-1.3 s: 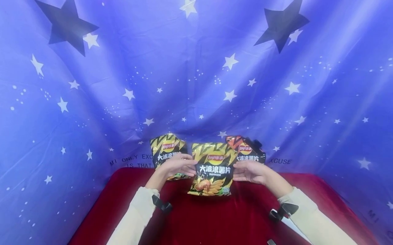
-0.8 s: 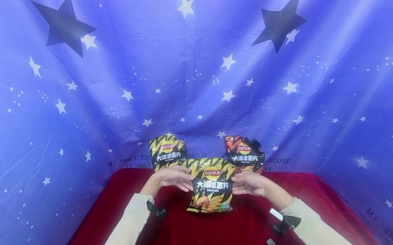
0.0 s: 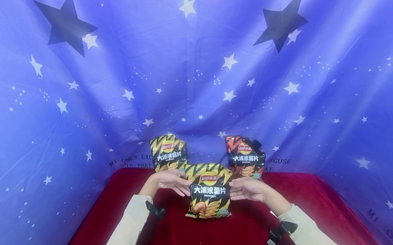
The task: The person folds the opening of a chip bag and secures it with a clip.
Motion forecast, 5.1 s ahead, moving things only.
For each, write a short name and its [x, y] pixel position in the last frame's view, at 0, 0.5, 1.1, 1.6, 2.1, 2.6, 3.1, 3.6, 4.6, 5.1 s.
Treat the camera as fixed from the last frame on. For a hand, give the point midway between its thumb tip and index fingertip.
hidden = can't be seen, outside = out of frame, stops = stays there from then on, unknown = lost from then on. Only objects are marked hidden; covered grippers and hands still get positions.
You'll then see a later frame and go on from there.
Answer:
left hand: [193, 183] [194, 183] [194, 182] [198, 164] [217, 168] [219, 169] [218, 167] [217, 167] [215, 168] [213, 169]

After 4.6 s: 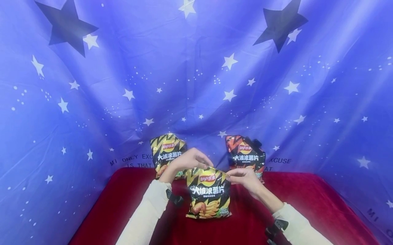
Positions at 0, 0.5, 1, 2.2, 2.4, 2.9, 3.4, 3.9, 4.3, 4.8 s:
right hand: [231, 177] [232, 178] [232, 178] [230, 178] [231, 176] [231, 176] [232, 176] [232, 177] [232, 177] [241, 174]

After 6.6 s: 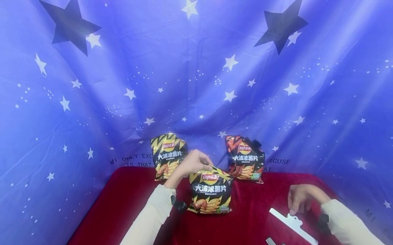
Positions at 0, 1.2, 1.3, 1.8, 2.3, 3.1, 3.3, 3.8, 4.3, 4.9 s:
long white bag clip: [293, 225] [293, 225] [293, 225] [292, 224] [270, 203] [247, 175] [245, 175] [237, 175] [228, 173] [223, 173]
right hand: [297, 212] [298, 218] [297, 218] [296, 218] [275, 199] [253, 169] [251, 169] [242, 169] [234, 167] [229, 167]

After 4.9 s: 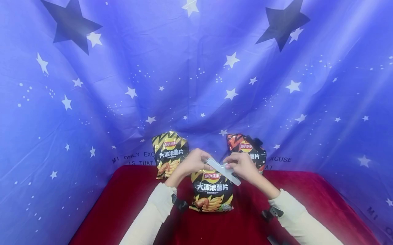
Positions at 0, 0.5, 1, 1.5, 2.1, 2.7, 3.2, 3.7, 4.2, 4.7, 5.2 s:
yellow and black chip bag: [212, 187] [213, 187] [213, 187] [212, 187] [212, 186] [212, 183] [214, 166] [216, 157] stops
long white bag clip: [224, 171] [225, 171] [225, 170] [225, 170] [225, 169] [224, 166] [228, 151] [229, 144] stops
left hand: [219, 169] [221, 167] [222, 166] [222, 166] [205, 163] [199, 178] [203, 158] [206, 150] [206, 153] [207, 156] [207, 156]
right hand: [230, 165] [230, 165] [234, 174] [236, 178] [238, 182] [238, 182] [240, 164] [241, 154] stops

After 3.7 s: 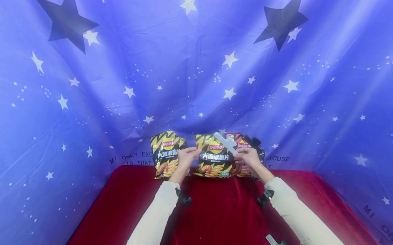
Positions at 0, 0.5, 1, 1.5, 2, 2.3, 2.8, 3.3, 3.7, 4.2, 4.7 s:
left hand: [204, 150] [205, 153] [205, 156] [206, 156] [206, 156] [201, 153] [177, 138] [156, 140] [155, 151] [157, 155] [158, 156]
right hand: [240, 154] [239, 155] [240, 156] [240, 156] [240, 155] [243, 147] [228, 129] [199, 136] [194, 144] [194, 149] [193, 151]

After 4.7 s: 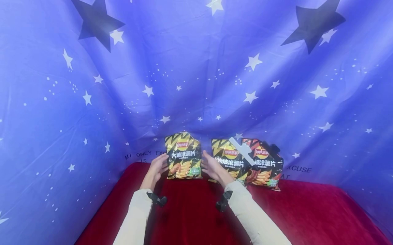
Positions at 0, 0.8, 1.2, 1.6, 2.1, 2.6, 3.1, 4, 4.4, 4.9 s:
yellow and black chip bag with torn corner: [184, 156] [182, 154] [184, 153] [193, 150] [210, 154] [221, 169] [221, 182] stops
left hand: [172, 156] [170, 154] [172, 152] [179, 149] [197, 154] [208, 168] [209, 181] [209, 183] [209, 182] [215, 155]
right hand: [208, 154] [207, 151] [211, 149] [221, 149] [240, 154] [248, 173] [247, 186] [247, 188] [248, 178] [248, 177]

